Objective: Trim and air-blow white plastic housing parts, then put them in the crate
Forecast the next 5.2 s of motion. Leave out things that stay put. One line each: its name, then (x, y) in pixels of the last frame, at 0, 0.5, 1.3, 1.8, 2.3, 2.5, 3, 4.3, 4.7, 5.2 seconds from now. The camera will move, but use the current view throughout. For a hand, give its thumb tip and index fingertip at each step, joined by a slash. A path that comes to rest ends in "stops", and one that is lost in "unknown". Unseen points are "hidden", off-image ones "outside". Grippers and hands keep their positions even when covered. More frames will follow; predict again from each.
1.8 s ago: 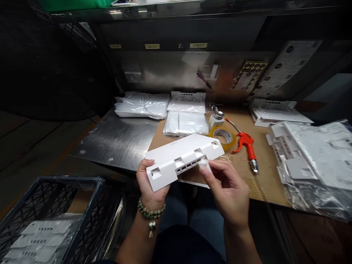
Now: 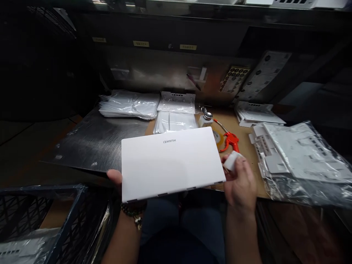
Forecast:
white plastic housing: (172, 164) (172, 168) (184, 163) (190, 161) (174, 154) (175, 155) (172, 157) hidden (175, 181) (185, 170)
small white wipe: (233, 161) (226, 159) (238, 157) (251, 172) (231, 158) (190, 176) (158, 189) (222, 156) (220, 143) (197, 144)
left hand: (105, 165)/(135, 151) (107, 166)/(135, 153) (160, 173)/(166, 167) (125, 158)/(145, 143) (146, 142)/(163, 135) (154, 142)/(169, 135) (162, 149)/(174, 138) unknown
right hand: (239, 156)/(231, 156) (226, 158)/(216, 155) (245, 155)/(234, 154) (260, 169)/(247, 164) (228, 164)/(231, 157) (192, 180)/(190, 170) (161, 194)/(155, 192) (222, 157)/(219, 156) (223, 143)/(219, 141) (206, 147)/(202, 143)

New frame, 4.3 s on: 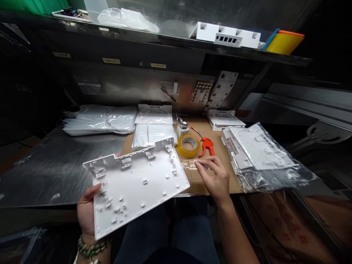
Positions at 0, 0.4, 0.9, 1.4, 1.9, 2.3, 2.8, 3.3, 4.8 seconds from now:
white plastic housing: hidden (153, 197) (160, 183) (158, 175) (154, 153) (122, 168) outside (87, 243) hidden
small white wipe: (196, 162) (191, 150) (167, 157) (170, 149) (182, 139) (186, 143) stops
orange air blow gun: (207, 144) (207, 144) (207, 144) (207, 144) (207, 144) (207, 144) (213, 145) (156, 249) (167, 236)
right hand: (197, 162)/(194, 162) (195, 150)/(191, 149) (174, 159)/(170, 155) (175, 156)/(171, 152) (186, 143)/(186, 139) (189, 141)/(193, 139) (215, 149)/(217, 148) outside/(170, 255) (173, 254)/(175, 242)

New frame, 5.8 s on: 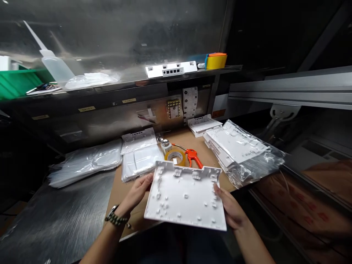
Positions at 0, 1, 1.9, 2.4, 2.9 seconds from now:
white plastic housing: (186, 196) (205, 180) (152, 195) (195, 178) (165, 194)
clear plastic bag: hidden (144, 161) (142, 159) (161, 166) (152, 178)
left hand: (154, 175)/(157, 181) (143, 161)/(137, 158) (144, 167)/(147, 165) (154, 164)/(159, 162) (152, 160)/(161, 151)

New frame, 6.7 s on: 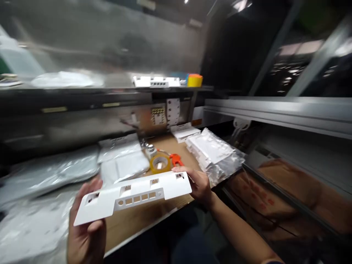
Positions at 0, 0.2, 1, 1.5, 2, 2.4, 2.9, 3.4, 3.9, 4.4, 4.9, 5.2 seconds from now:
white plastic housing: (135, 196) (112, 216) (129, 219) (138, 213) (142, 223) (134, 211) (131, 218) (129, 222) (144, 213) (146, 211) (102, 232) (90, 235)
small white wipe: (160, 166) (160, 166) (160, 166) (160, 166) (160, 166) (160, 166) (160, 166) (160, 166) (160, 166) (160, 166) (159, 166) (156, 151)
left hand: (101, 214)/(85, 186) (63, 251)/(51, 219) (91, 255)/(67, 229) (103, 259)/(74, 229) (78, 231)/(112, 214) outside/(95, 231) unknown
right hand: (186, 177)/(175, 170) (166, 192)/(156, 184) (169, 198)/(164, 190) (172, 199)/(169, 189) (173, 201)/(168, 195) (180, 194)/(174, 186) (178, 205)/(173, 195) (177, 205)/(172, 197) (177, 197)/(173, 188) (177, 197)/(173, 191) (157, 165)/(154, 167) (152, 153)/(154, 149)

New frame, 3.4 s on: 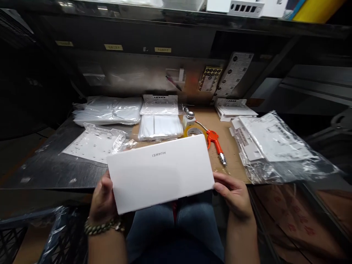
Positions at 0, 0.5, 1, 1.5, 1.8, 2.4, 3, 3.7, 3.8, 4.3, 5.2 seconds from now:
white plastic housing: (161, 173) (176, 173) (179, 173) (139, 170) (131, 168) (137, 167) (135, 166) (137, 166) (137, 165) (134, 160) (156, 156)
small white wipe: (194, 137) (194, 137) (194, 137) (193, 136) (193, 120) (192, 118) (191, 117) (196, 127) (198, 118) (193, 114) (159, 167)
right hand: (213, 184)/(207, 173) (213, 175)/(210, 164) (211, 175)/(208, 167) (195, 134)/(191, 135) (191, 120)/(194, 116) (188, 117)/(192, 115) (191, 115)/(195, 113) (194, 127)/(194, 127) (198, 118)/(194, 118) (194, 114)/(191, 115) (163, 169)/(159, 167)

